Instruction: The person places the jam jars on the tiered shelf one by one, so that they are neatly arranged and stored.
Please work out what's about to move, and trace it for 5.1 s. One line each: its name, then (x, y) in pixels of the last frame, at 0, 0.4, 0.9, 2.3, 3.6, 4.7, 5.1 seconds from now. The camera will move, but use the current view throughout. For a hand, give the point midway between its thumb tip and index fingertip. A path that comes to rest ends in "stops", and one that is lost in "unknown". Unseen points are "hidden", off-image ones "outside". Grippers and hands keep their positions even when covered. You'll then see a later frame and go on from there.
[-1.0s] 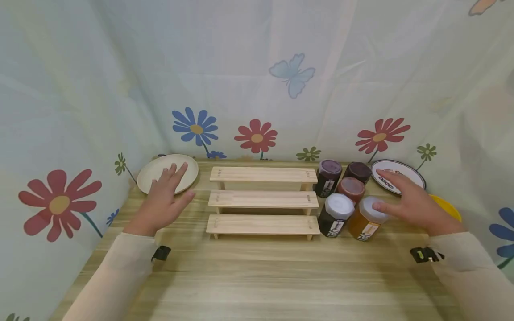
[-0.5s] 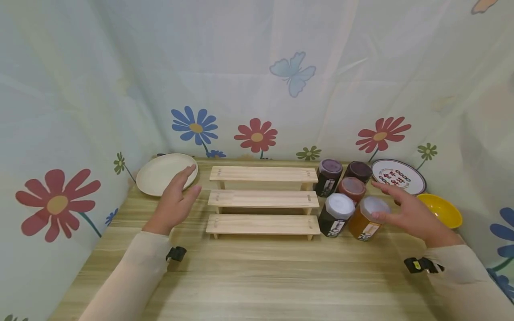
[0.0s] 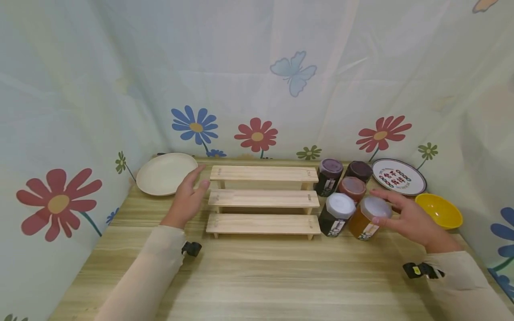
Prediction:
amber jam jar with white lid: (369, 219) (369, 219) (369, 219) (368, 217) (369, 218) (369, 190) (349, 182)
left hand: (204, 171) (208, 168) (213, 166) stops
right hand: (362, 204) (361, 205) (361, 205) (362, 206) (358, 203) (360, 173) (340, 164)

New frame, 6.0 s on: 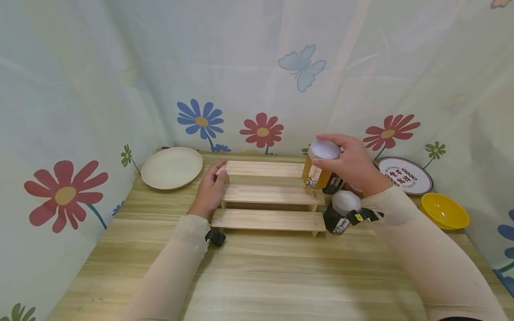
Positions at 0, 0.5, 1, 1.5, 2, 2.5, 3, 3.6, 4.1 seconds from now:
amber jam jar with white lid: (320, 165) (313, 161) (312, 160) (312, 159) (312, 159) (311, 159) (307, 157) (298, 156) (292, 154)
right hand: (308, 149) (301, 146) (303, 144) (302, 143) (303, 143) (302, 143) (298, 141) (290, 140) (284, 140)

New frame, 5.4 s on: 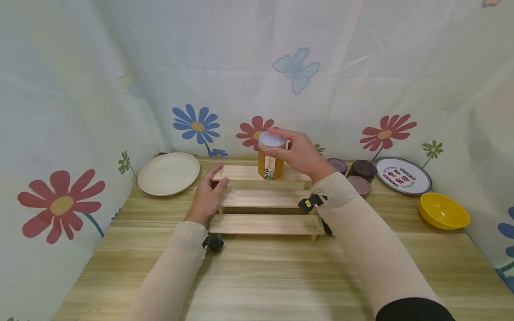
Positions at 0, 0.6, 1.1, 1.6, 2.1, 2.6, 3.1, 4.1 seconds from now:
amber jam jar with white lid: (271, 156) (265, 156) (260, 155) (256, 155) (252, 155) (246, 154) (242, 154) (234, 154)
right hand: (262, 140) (254, 141) (249, 140) (245, 139) (240, 139) (235, 139) (229, 139) (221, 138)

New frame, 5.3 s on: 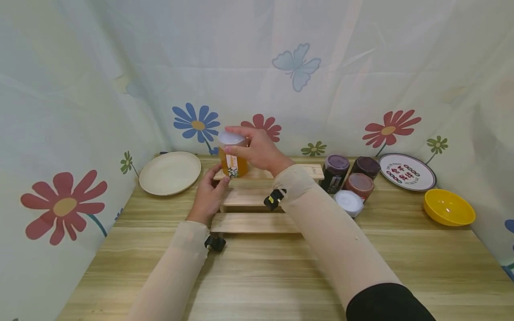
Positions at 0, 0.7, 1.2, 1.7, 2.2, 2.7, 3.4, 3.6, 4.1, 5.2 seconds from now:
right hand: (221, 139) (221, 139) (221, 139) (221, 139) (221, 139) (222, 140) (233, 141) (246, 148) (299, 165) (326, 202)

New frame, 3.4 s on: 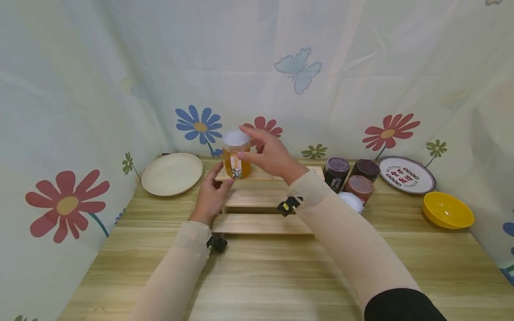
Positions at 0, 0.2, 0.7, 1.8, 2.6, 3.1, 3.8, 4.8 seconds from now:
dark jam jar with white lid: (350, 204) (350, 204) (350, 204) (350, 204) (344, 213) stops
right hand: (235, 142) (248, 149) (300, 166) (327, 203) (333, 206) (333, 205) (332, 205) (333, 209)

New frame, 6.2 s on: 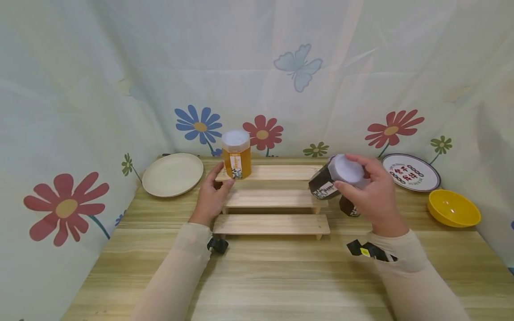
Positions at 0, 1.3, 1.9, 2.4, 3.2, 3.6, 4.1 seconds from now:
dark jam jar with white lid: (335, 178) (330, 173) (328, 170) (321, 163) (317, 159) (314, 157) (310, 155)
right hand: (333, 169) (326, 167) (323, 158) (315, 147) (311, 144) (310, 142) (306, 141)

